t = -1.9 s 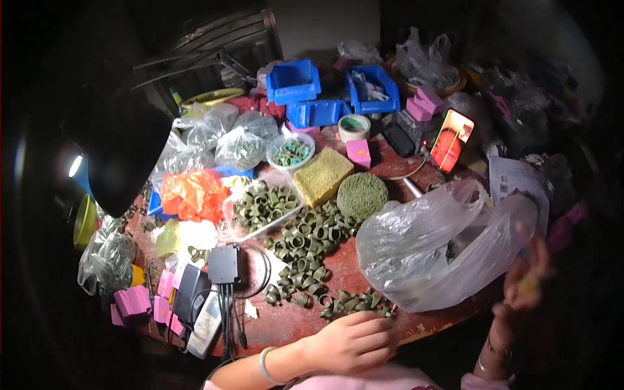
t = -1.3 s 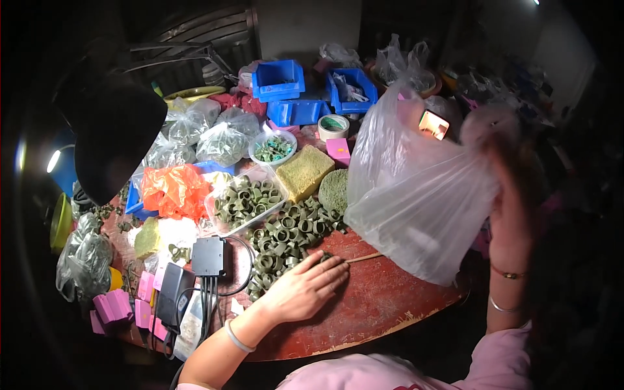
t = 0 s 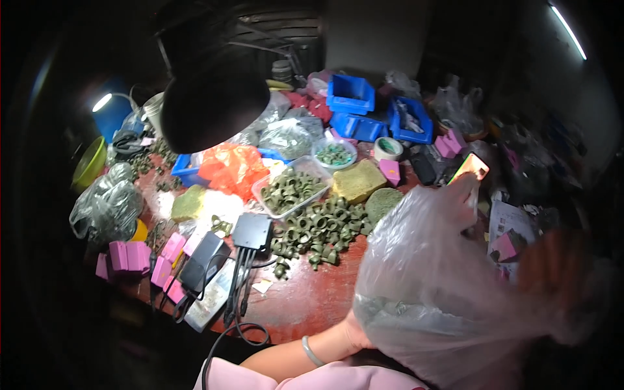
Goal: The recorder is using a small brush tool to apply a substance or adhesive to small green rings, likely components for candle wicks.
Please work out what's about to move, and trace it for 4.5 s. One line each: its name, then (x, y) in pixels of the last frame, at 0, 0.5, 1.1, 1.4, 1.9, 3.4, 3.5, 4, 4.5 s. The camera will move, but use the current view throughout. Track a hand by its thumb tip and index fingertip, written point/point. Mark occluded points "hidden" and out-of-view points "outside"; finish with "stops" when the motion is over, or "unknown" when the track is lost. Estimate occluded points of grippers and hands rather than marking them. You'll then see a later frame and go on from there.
clear plastic bag of green parts: (439, 292) (384, 293) (365, 295) (327, 295) (303, 271) (380, 247) (377, 234) (393, 217) (378, 219)
yellow-handled carving tool: hidden hidden (454, 297) (435, 291) (413, 283) (440, 197) (425, 174) (419, 169) (394, 284)
heap of small green stem pieces: hidden hidden hidden hidden hidden hidden (369, 278) (376, 263) (376, 263)
left hand: (372, 281)/(408, 286) (331, 265)/(372, 262) (334, 250)/(366, 243) (294, 265)/(323, 250) (243, 256)/(260, 229) (329, 214)/(328, 218) (330, 189)/(329, 192) (373, 224)/(375, 214) (354, 257)/(352, 260)
right hand: (578, 303)/(568, 302) (541, 344)/(525, 336) (427, 325)/(443, 257) (360, 333)/(367, 277) (416, 281)/(415, 268) (432, 191)/(436, 190) (420, 173)/(425, 168) (409, 156)/(416, 165) (379, 281)/(379, 272)

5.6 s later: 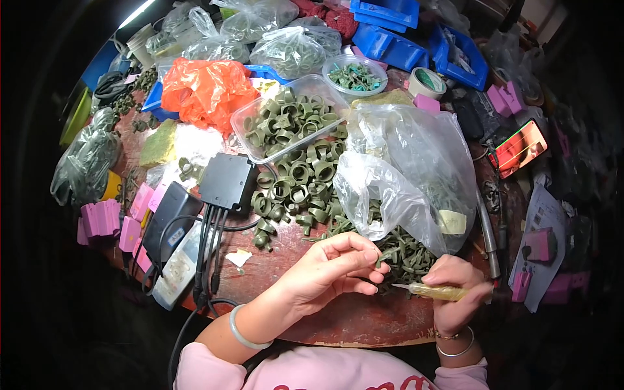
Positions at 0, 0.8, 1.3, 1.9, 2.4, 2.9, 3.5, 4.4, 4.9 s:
yellow-handled carving tool: (441, 292) (436, 301) (434, 305) (433, 306) (445, 303) (425, 264) (418, 291) (443, 305) (445, 313)

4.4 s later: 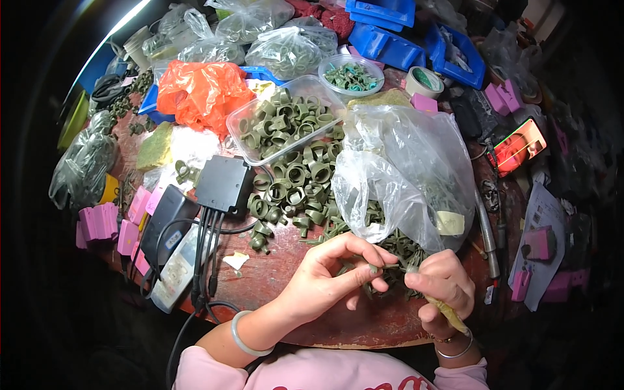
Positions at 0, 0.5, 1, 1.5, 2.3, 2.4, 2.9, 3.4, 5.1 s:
yellow-handled carving tool: (442, 307) (443, 315) (423, 288) (426, 279) (436, 318) (436, 318) (436, 316) (437, 315) (432, 314)
small green stem piece: (377, 268) (380, 272) (384, 269) (387, 278) (374, 273) (376, 274) (377, 274) (378, 273) (378, 268)
left hand: (373, 268)/(374, 264) (374, 272)/(379, 267) (372, 271)/(377, 267) (378, 275)/(385, 272) (369, 259)/(365, 258) (370, 261)/(366, 260) (372, 262)/(366, 262) (371, 262)/(367, 260) (369, 259)/(374, 256)
right hand: (416, 316)/(411, 275) (407, 322)/(405, 292) (396, 272)/(401, 257) (396, 270)/(403, 260) (395, 304)/(404, 290) (396, 302)/(405, 288) (396, 300)/(403, 287) (398, 296)/(404, 285) (385, 307)/(394, 292)

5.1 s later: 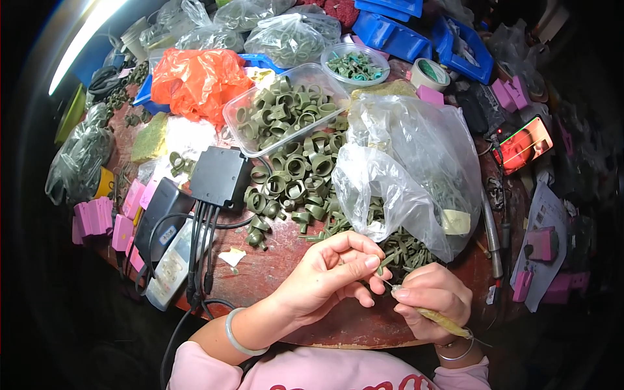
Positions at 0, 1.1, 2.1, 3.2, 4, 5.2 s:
yellow-handled carving tool: (437, 317) (425, 278) (450, 300) (466, 286) (427, 291) hidden
small green stem piece: hidden hidden (388, 260) (371, 253) hidden hidden
small green stem piece: hidden hidden hidden hidden (390, 278) (369, 264)
left hand: (372, 258)/(377, 255) (376, 265)/(371, 260) (380, 273)/(390, 247) (371, 267)/(377, 248) (389, 289)/(388, 268) (362, 261)/(364, 259)
right hand: (388, 308)/(398, 294) (409, 258)/(417, 248) (408, 294)/(426, 271) (419, 277)/(424, 265) (395, 280)/(409, 265) (483, 256)/(484, 260)

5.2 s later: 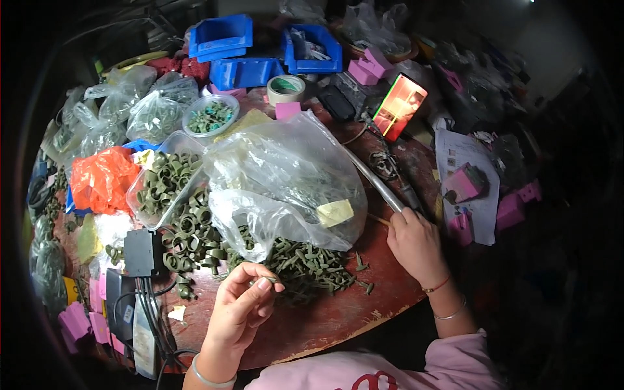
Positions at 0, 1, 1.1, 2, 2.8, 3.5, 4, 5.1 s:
wooden-handled craft knife: (385, 222) (334, 269) (337, 275) (336, 288) (304, 264) (356, 289) (322, 296) (320, 305)
left hand: (264, 280)/(265, 277) (258, 276)/(267, 274) (259, 276)/(270, 274) (266, 276)/(279, 276) (250, 270)/(250, 271) (256, 273)/(264, 269) (253, 275)/(261, 273) (252, 274)/(260, 273)
right hand: (397, 225)/(401, 228) (309, 277)/(304, 271) (308, 282)/(303, 276) (299, 297)/(291, 293) (304, 268)/(295, 259) (333, 284)/(306, 258) (297, 292)/(288, 287) (295, 295)/(284, 298)

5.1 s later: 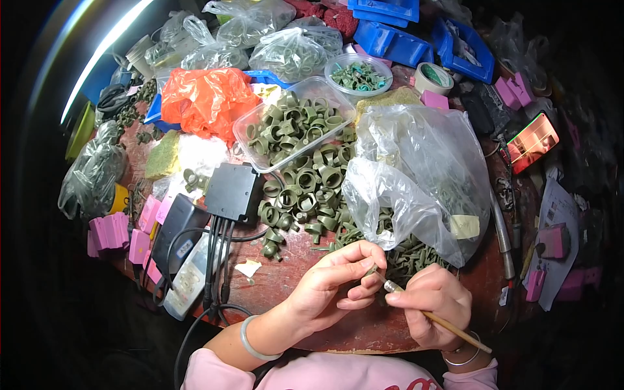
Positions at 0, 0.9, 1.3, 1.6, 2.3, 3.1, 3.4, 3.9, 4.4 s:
wooden-handled craft knife: (437, 318) (423, 284) (436, 285) (455, 287) (464, 307) (461, 313) (453, 320) (450, 322) (421, 302)
small green stem piece: hidden hidden (396, 275) (396, 272) (386, 274) (384, 274) (384, 273) (382, 272) (390, 280)
left hand: (368, 260)/(377, 262) (359, 249)/(361, 246) (388, 281)/(388, 270) (386, 274)/(387, 266) (387, 281)/(395, 272) (386, 280)/(394, 270) (386, 280)/(394, 270) (385, 281)/(393, 269) (394, 289)/(388, 266)
right hand: (408, 298)/(398, 298) (407, 279)/(405, 273) (407, 282)/(410, 277) (432, 287)/(423, 275) (415, 293)/(420, 279) (409, 298)/(415, 283) (403, 303)/(411, 285) (401, 305)/(409, 287) (399, 284)/(407, 270)

